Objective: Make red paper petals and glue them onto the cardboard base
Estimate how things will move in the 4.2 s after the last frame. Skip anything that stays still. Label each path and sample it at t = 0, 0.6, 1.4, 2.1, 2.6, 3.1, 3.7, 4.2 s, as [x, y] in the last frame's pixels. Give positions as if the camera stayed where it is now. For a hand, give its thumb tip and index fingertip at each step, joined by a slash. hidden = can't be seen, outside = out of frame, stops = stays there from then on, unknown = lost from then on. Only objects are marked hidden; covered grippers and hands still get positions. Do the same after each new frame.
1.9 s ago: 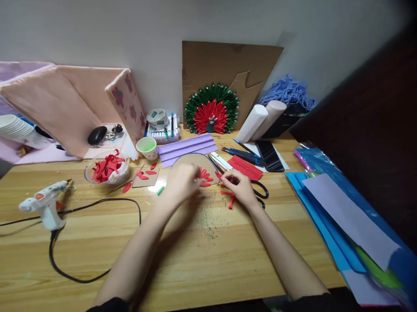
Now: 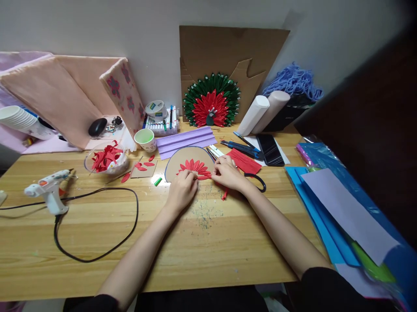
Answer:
right hand: [213, 174]/[216, 178] [211, 174]/[215, 178] [212, 178]/[209, 176] [211, 176]/[208, 176] [208, 178]/[206, 178] [204, 175]/[203, 176] [203, 175]/[203, 177] [209, 174]/[209, 176]

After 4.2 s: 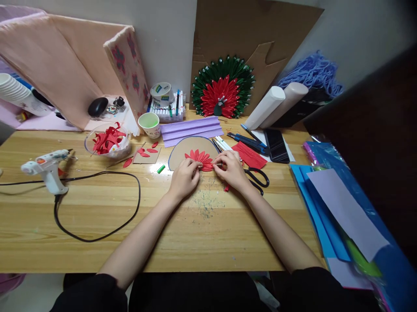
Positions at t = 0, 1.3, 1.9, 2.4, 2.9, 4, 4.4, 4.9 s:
white hot glue gun: [48, 168] [48, 168] [37, 176] [67, 193] [225, 171] [263, 170] stops
left hand: [198, 170]/[204, 166] [188, 162]/[192, 158] [68, 189]/[53, 194] [91, 219]/[88, 215] [211, 193]/[206, 187] [212, 164]/[210, 167] [213, 164]/[211, 163] [220, 160]/[217, 161]
right hand: [214, 165]/[214, 166] [218, 165]/[218, 165] [166, 183]/[163, 184] [207, 167]/[206, 166] [211, 187]/[202, 176] [248, 174]/[242, 175] stops

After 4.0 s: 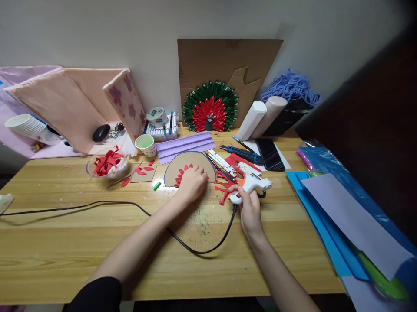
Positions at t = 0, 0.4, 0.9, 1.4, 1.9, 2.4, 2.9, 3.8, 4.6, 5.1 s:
white hot glue gun: [250, 182] [250, 182] [248, 183] [220, 190] [216, 187] [216, 187] [216, 188] [111, 201] [68, 198] [52, 193]
red paper petal: hidden hidden [205, 177] hidden hidden hidden hidden [38, 220] outside [35, 194]
left hand: [206, 178]/[204, 181] [207, 178]/[205, 177] [211, 174]/[209, 175] [161, 182]/[160, 183] [154, 182]/[152, 181] [154, 182]/[153, 182] [152, 182]/[151, 180] [19, 217]/[19, 208] outside outside/[10, 176]
right hand: [239, 186]/[235, 188] [238, 187]/[234, 188] [237, 188]/[232, 189] [215, 202]/[217, 208] [211, 198]/[213, 202] [212, 199]/[215, 206] [211, 201]/[209, 199] [89, 227]/[97, 232] [40, 222]/[58, 203] unknown

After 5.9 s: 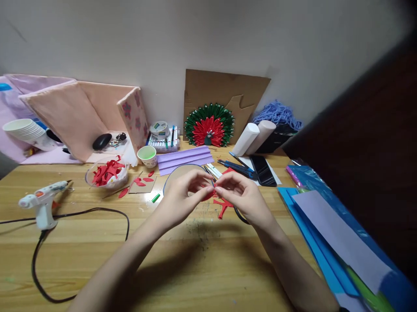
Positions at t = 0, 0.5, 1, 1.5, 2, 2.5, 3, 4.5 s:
red paper petal: [212, 190] [215, 179] [216, 182] [212, 175] [217, 179] stops
left hand: [214, 190]/[214, 182] [216, 182]/[212, 173] [215, 182]/[213, 179] [211, 178]/[210, 175] [215, 181]/[215, 177] [215, 184]/[217, 180] [214, 183]/[215, 180] [214, 186]/[219, 177]
right hand: [215, 189]/[217, 185] [217, 182]/[216, 177] [222, 182]/[217, 180] [227, 179]/[224, 178] [224, 183]/[221, 181] [222, 184]/[221, 180] stops

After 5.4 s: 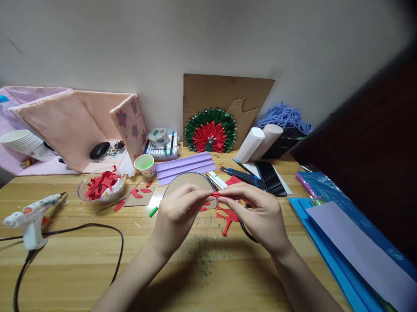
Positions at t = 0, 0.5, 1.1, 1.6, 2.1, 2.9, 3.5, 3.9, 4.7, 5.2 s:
red paper petal: [216, 196] [217, 195] [218, 196] [220, 196] [222, 198] [219, 197] [220, 198] [218, 199] [203, 205] [215, 205]
left hand: [206, 200]/[216, 193] [208, 199]/[216, 194] [209, 199]/[217, 195] [210, 201]/[218, 197] [215, 199]/[218, 199] [216, 199]/[218, 201] [216, 198]/[220, 208] [207, 190]/[208, 201] [190, 191]/[193, 191] [202, 208]/[197, 208]
right hand: [222, 199]/[219, 195] [226, 199]/[221, 193] [229, 201]/[222, 195] [232, 198]/[225, 199] [235, 201]/[228, 197] [231, 200]/[227, 197] [231, 201]/[224, 197] [228, 201]/[223, 198] [206, 207]/[205, 208] [218, 207]/[218, 206]

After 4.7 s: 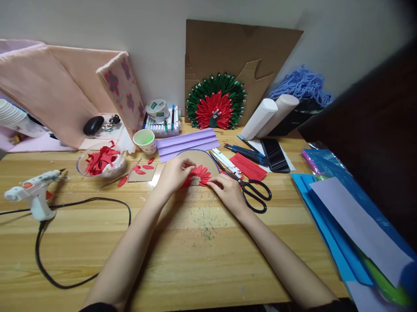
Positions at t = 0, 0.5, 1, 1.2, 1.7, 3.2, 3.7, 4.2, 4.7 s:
red paper petal: [206, 180] [218, 180] [219, 183] [220, 182] [219, 183] [214, 185] [214, 185] [212, 186] [207, 186]
left hand: [193, 167]/[196, 167] [205, 183]/[200, 183] [212, 184]/[208, 186] [211, 184]/[208, 187] [212, 184]/[209, 187] [210, 187]/[208, 189] [209, 186]/[207, 189] [206, 190]/[206, 193] [206, 193]/[206, 194]
right hand: [209, 183]/[207, 183] [222, 182]/[221, 182] [224, 184]/[223, 184] [225, 184]/[224, 184] [224, 184]/[223, 185] [218, 186]/[216, 187] [218, 186]/[216, 188] [217, 187]/[215, 188] [212, 186]/[211, 187]

